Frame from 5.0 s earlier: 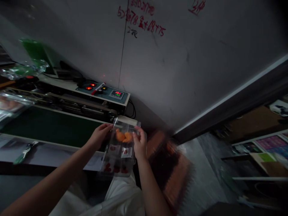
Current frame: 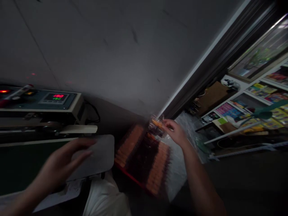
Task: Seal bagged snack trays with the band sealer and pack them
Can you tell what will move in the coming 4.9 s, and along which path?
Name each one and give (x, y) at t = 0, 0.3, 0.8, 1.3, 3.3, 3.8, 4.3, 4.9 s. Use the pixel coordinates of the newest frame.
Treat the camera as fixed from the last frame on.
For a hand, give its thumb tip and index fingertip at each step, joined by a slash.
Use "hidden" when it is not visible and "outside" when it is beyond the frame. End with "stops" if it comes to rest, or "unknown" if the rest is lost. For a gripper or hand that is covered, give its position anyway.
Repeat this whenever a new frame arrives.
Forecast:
bagged snack tray: (155, 130) (112, 162) (73, 170) (76, 171) hidden hidden hidden hidden
bagged snack tray: hidden hidden hidden hidden (153, 135) (98, 178) (68, 180) (75, 169)
left hand: (103, 149)/(104, 136) (116, 143)/(116, 137) (47, 149)/(55, 149) (63, 141)/(62, 144) unknown
right hand: (161, 127)/(162, 129) (141, 129)/(145, 130) (85, 149)/(100, 132) (96, 144)/(101, 135) (158, 132)/(157, 133) (126, 129)/(128, 130) (89, 150)/(104, 132) (97, 141)/(102, 134)

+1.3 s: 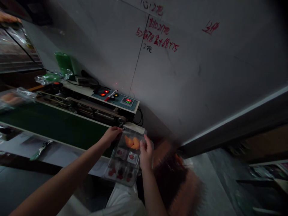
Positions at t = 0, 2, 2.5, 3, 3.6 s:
bagged snack tray: (126, 156) hidden (84, 117) stops
bagged snack tray: hidden (184, 156) (163, 168) (126, 160) (125, 155)
right hand: (142, 142)/(145, 135) (192, 155)/(190, 157) (191, 140)/(187, 141) (142, 144)/(151, 135) (144, 139)/(145, 135)

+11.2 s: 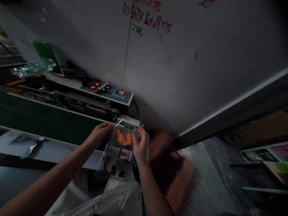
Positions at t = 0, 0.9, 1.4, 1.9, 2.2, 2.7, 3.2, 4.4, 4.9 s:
bagged snack tray: (119, 151) (113, 145) (99, 139) (76, 130) (76, 130) (76, 130) (76, 130) hidden hidden
bagged snack tray: hidden hidden hidden hidden hidden (165, 171) (122, 148) (112, 147) (96, 139)
left hand: (118, 125)/(114, 127) (114, 120)/(113, 121) unknown
right hand: (134, 134)/(138, 127) (131, 127)/(136, 124) (145, 137)/(149, 137) (155, 165)/(152, 163) (150, 169)/(149, 166) (186, 153)/(188, 160) (137, 132)/(145, 125) (130, 128)/(135, 123) (145, 135)/(147, 133)

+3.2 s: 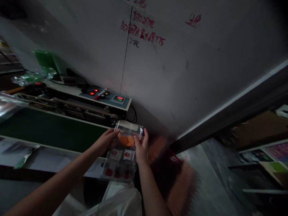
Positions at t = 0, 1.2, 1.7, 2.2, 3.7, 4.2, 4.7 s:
bagged snack tray: (122, 153) (111, 152) (95, 144) (95, 144) (95, 144) hidden hidden
bagged snack tray: hidden hidden hidden hidden (122, 156) (122, 154) (118, 151)
left hand: (123, 131)/(121, 131) (112, 124)/(111, 127) unknown
right hand: (135, 137)/(144, 130) (129, 133)/(133, 128) (143, 140)/(146, 137) (154, 175)/(149, 171) (136, 142)/(141, 134) (138, 139)/(140, 132) (137, 135)/(138, 130)

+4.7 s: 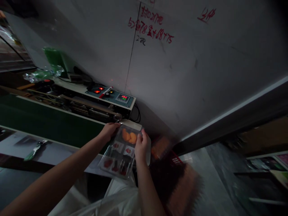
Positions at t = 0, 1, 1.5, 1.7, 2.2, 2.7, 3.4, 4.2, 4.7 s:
bagged snack tray: (121, 151) (103, 147) (90, 138) (90, 138) (90, 138) (90, 138) (90, 138) hidden hidden
bagged snack tray: hidden hidden hidden hidden (164, 171) (150, 183) (122, 154) (115, 149) (96, 142)
right hand: (140, 135)/(141, 130) (127, 129)/(130, 129) (164, 166)/(163, 164) (147, 176)/(147, 169) (173, 173)/(170, 173) (195, 158)/(190, 165) (136, 137)/(141, 130) (132, 131)/(137, 127) (144, 141)/(148, 139)

